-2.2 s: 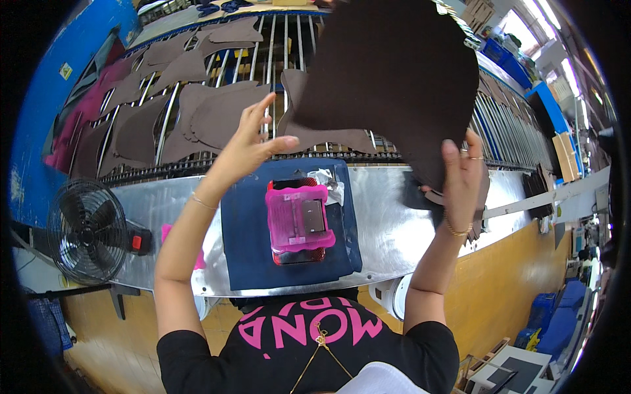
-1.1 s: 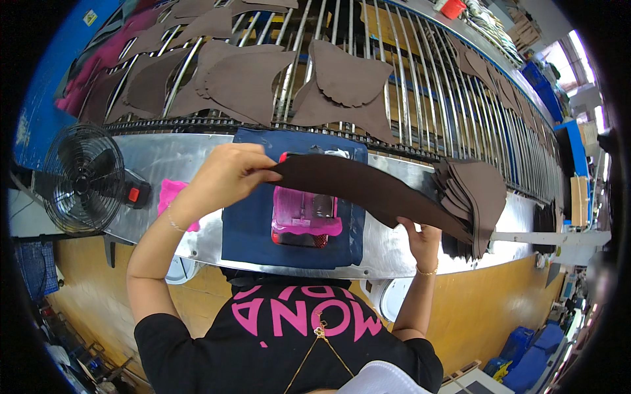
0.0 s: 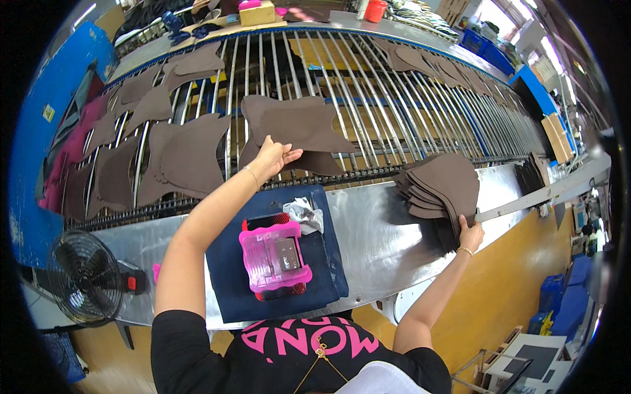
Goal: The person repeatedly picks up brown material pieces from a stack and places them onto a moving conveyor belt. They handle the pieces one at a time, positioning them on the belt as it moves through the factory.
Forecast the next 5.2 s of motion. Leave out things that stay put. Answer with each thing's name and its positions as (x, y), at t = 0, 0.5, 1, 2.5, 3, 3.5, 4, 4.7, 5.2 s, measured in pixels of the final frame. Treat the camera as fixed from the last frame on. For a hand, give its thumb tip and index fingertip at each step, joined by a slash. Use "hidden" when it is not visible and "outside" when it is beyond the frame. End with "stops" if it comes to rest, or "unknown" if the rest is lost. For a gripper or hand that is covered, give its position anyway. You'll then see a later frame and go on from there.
brown scalloped fabric piece: (296, 123) (267, 138) stops
brown scalloped fabric piece: (456, 180) (468, 158) (275, 137) (397, 116) (337, 146) stops
brown scalloped fabric piece: hidden (451, 194) (451, 194) (451, 194) (451, 194) (452, 186) (347, 159) (254, 283) (401, 270)
left hand: (290, 145)/(281, 134) (280, 159)/(276, 147) (161, 202)/(167, 199) (255, 210)/(255, 188) (228, 217)/(230, 198) (249, 215)/(253, 199) (244, 202)/(238, 180) (158, 251)/(158, 243) (292, 250)/(293, 243)
right hand: (462, 216)/(477, 223) (486, 201)/(490, 198) (321, 226)/(326, 211) (384, 157)/(389, 145) (427, 168)/(420, 172) (463, 217)/(477, 216) (420, 198)/(427, 180) (319, 240)/(302, 237) (423, 261)/(419, 252)

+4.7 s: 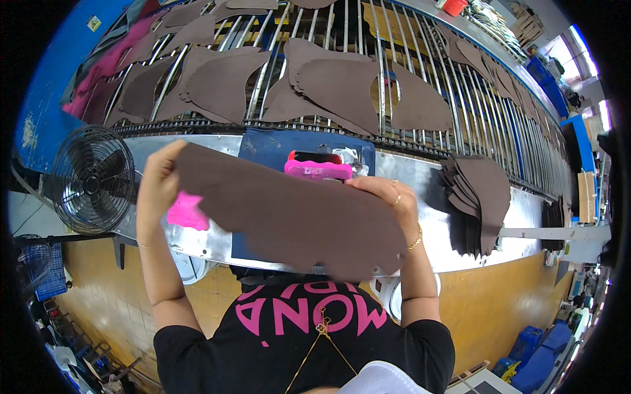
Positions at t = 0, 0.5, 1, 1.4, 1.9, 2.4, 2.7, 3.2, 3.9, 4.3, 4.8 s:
brown scalloped fabric piece: (296, 217) (440, 247) (473, 159) (432, 86) (416, 95) stops
brown scalloped fabric piece: (489, 187) (489, 187) (489, 187) (489, 187) (489, 187) (489, 187) (492, 188) (494, 191) (356, 77) (297, 188) (409, 216)
left hand: (190, 160)/(194, 150) (340, 194)/(344, 187) (473, 97)/(476, 83) (343, 92)/(349, 41) (288, 111)/(285, 68) (310, 133)/(312, 88) (294, 144)/(294, 99) (296, 148)/(296, 103) (233, 118)/(236, 107) (167, 154)/(170, 149) (319, 189)/(320, 183)
right hand: (369, 193)/(356, 183) (449, 251)/(447, 241) (504, 200)/(503, 198) (439, 122)/(447, 123) (493, 177)/(494, 182) (490, 225)/(498, 232) (493, 224)/(502, 225) (491, 225)/(501, 226) (405, 160)/(420, 132) (353, 190)/(342, 175) (432, 228)/(434, 223)

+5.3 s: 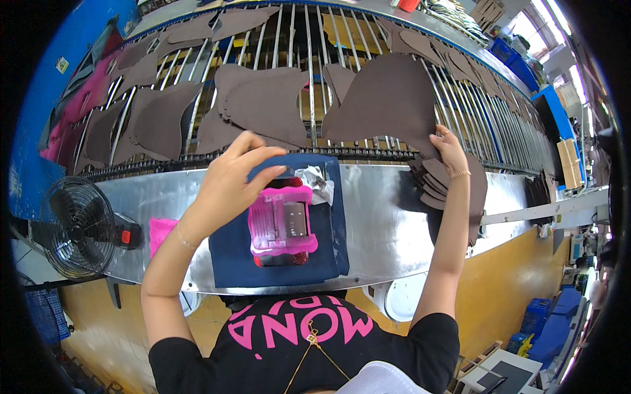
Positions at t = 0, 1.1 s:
brown scalloped fabric piece: (389, 103) (381, 122)
left hand: (283, 171)/(283, 154) (243, 172)/(247, 157)
right hand: (432, 138)/(434, 128) (470, 216)/(481, 218)

